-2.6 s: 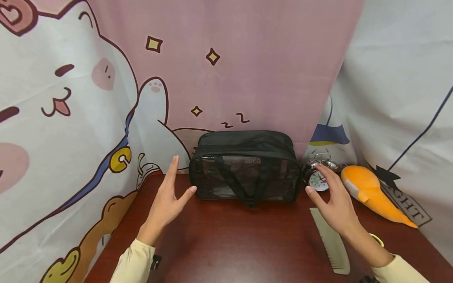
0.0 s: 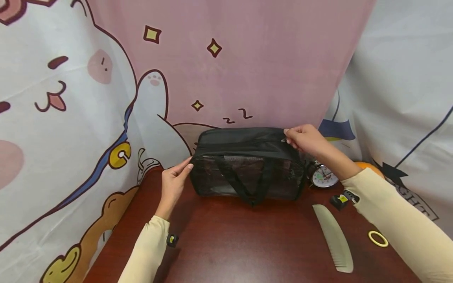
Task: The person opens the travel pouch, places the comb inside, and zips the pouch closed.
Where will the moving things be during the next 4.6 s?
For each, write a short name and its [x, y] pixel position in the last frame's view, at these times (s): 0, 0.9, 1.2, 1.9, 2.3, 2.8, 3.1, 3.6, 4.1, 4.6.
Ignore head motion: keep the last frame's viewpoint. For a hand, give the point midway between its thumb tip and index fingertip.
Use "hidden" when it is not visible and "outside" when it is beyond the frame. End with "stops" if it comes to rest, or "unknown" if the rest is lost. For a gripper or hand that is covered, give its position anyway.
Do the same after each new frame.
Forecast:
black mesh travel pouch: [248, 164] [246, 164] [244, 164] [245, 161] [251, 153] [243, 165] [244, 169] [244, 160] stops
left hand: [197, 160] [196, 161] [196, 161] [197, 161] [197, 161] [196, 161] [193, 155] [213, 134] [227, 139] [230, 142]
right hand: [292, 138] [247, 131] [232, 133] [210, 135] [201, 144] [199, 143] [220, 144] [285, 150] [326, 187] [340, 218]

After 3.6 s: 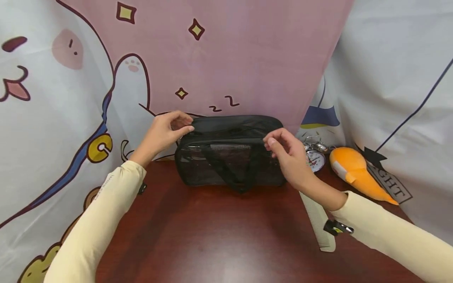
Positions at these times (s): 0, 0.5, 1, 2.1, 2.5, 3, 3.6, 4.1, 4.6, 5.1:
pale green comb: [318, 221] [318, 221] [318, 221] [318, 221] [320, 221] [323, 180] [296, 102] [252, 95] [231, 122] [233, 135]
left hand: [198, 125] [213, 129] [217, 133] [220, 134] [220, 133] [219, 133] [219, 133] [219, 132] [218, 130] [217, 127]
right hand: [272, 140] [313, 176] [326, 205] [325, 215] [327, 212] [334, 174] [310, 103] [266, 98] [243, 121] [243, 132]

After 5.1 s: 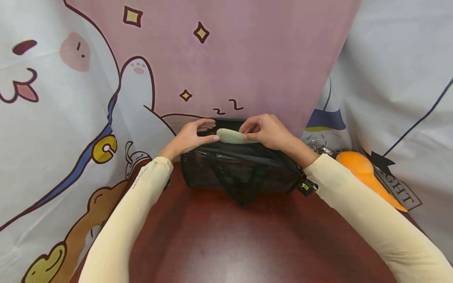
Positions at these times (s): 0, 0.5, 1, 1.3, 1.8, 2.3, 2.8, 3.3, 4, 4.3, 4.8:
left hand: [221, 129] [215, 124] [188, 127] [187, 142] [193, 154] [192, 156] [192, 156] [190, 157] [190, 157] [190, 157] [193, 151]
right hand: [247, 135] [245, 130] [237, 119] [220, 123] [195, 129] [192, 142] [194, 143] [204, 141] [205, 139] [207, 137] [203, 133]

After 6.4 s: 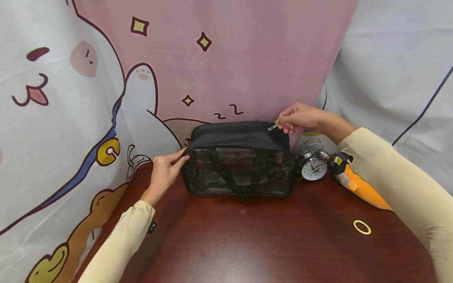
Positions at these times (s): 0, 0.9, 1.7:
right hand: [284, 127] [306, 143] [310, 164]

